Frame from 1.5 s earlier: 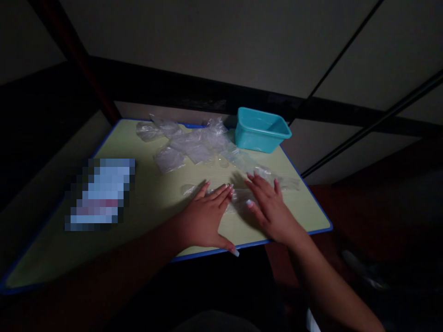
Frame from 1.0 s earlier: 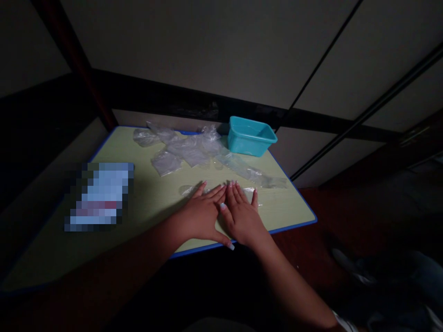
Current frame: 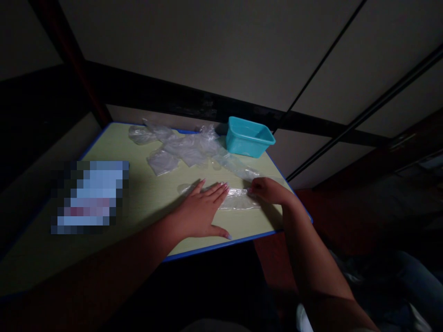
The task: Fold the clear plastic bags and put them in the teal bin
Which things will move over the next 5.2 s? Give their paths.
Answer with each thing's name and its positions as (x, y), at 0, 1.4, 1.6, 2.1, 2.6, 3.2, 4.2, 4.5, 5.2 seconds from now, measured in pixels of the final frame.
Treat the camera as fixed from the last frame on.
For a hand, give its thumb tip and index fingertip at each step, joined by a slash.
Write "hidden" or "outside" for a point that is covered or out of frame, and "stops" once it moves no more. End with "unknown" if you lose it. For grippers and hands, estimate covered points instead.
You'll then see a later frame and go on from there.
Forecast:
left hand: (230, 239)/(230, 191) (230, 228)/(228, 192) stops
right hand: (251, 190)/(254, 194) (253, 188)/(252, 190) (252, 187)/(252, 189) (235, 210)/(233, 188) (225, 214)/(227, 193) (246, 207)/(251, 189) (243, 200)/(243, 184) (248, 200)/(250, 183) (229, 204)/(230, 183)

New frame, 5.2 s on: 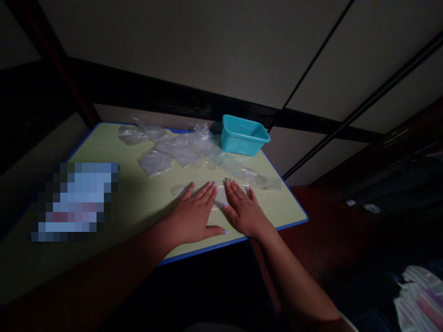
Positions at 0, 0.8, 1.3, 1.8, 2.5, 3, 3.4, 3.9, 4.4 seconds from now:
clear plastic bag: (219, 197) (218, 195) (218, 194) (219, 195) (214, 196) (213, 192) (209, 194) (206, 193) (216, 194)
left hand: (225, 231)/(219, 192) (224, 231)/(229, 200) (222, 230)/(226, 198) (227, 232)/(229, 202) (215, 218)/(211, 208) (231, 235)/(239, 214) (236, 245)/(240, 206) (237, 224)/(228, 191) (231, 221)/(219, 192)
right hand: (224, 204)/(224, 183) (237, 200)/(241, 182) stops

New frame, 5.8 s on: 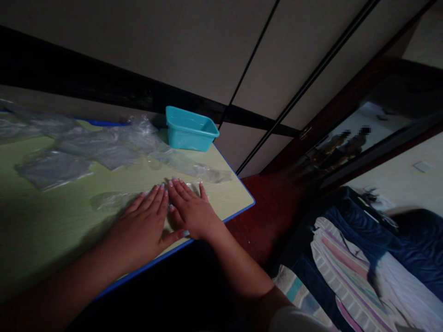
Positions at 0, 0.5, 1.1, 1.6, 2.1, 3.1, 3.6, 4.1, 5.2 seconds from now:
clear plastic bag: (147, 198) (147, 198) (148, 198) (157, 199) (168, 198) (169, 199) (170, 199) (155, 201) (149, 203)
left hand: (186, 231)/(167, 196) (185, 231)/(167, 197) (185, 231)/(166, 196) (185, 226)/(168, 195) (187, 227)/(168, 196) (189, 226)/(168, 196) (188, 226)/(170, 195) (141, 185)/(143, 172) (73, 232)/(69, 239)
right hand: (170, 209)/(168, 185) (176, 200)/(174, 181) (185, 197)/(187, 177) (182, 217)/(180, 194) (198, 206)/(197, 186) (187, 198)/(184, 181) unknown

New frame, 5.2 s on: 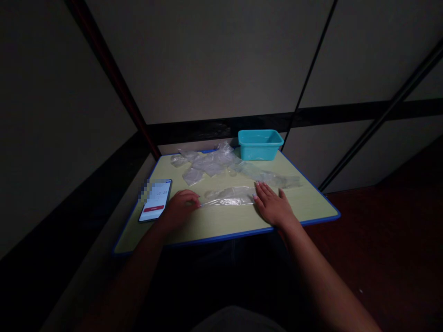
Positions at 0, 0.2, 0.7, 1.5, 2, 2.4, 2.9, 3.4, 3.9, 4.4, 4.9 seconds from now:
left hand: (199, 204)/(198, 208) (197, 203)/(197, 206) (237, 219)/(233, 198) (275, 198)/(259, 184) (271, 197)/(255, 185) (265, 200)/(249, 188) (255, 203)/(240, 190) (228, 204)/(224, 194) (204, 209)/(209, 199) (210, 204)/(215, 202) (210, 202)/(213, 202)
right hand: (255, 196)/(256, 184) (255, 196)/(256, 183) (256, 196)/(256, 184) (259, 205)/(254, 186) (257, 204)/(253, 186) (257, 198)/(256, 184) stops

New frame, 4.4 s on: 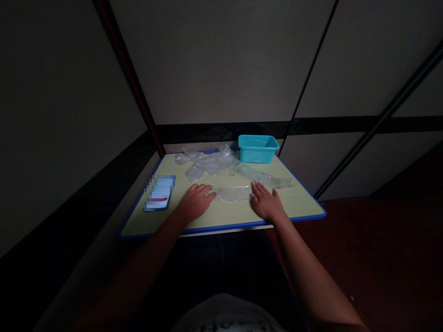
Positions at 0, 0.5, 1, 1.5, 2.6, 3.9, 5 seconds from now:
left hand: (210, 199)/(214, 197) (210, 196)/(212, 197) (206, 201)/(214, 188) (263, 202)/(250, 187) (252, 198)/(238, 186) (216, 197)/(207, 186) unknown

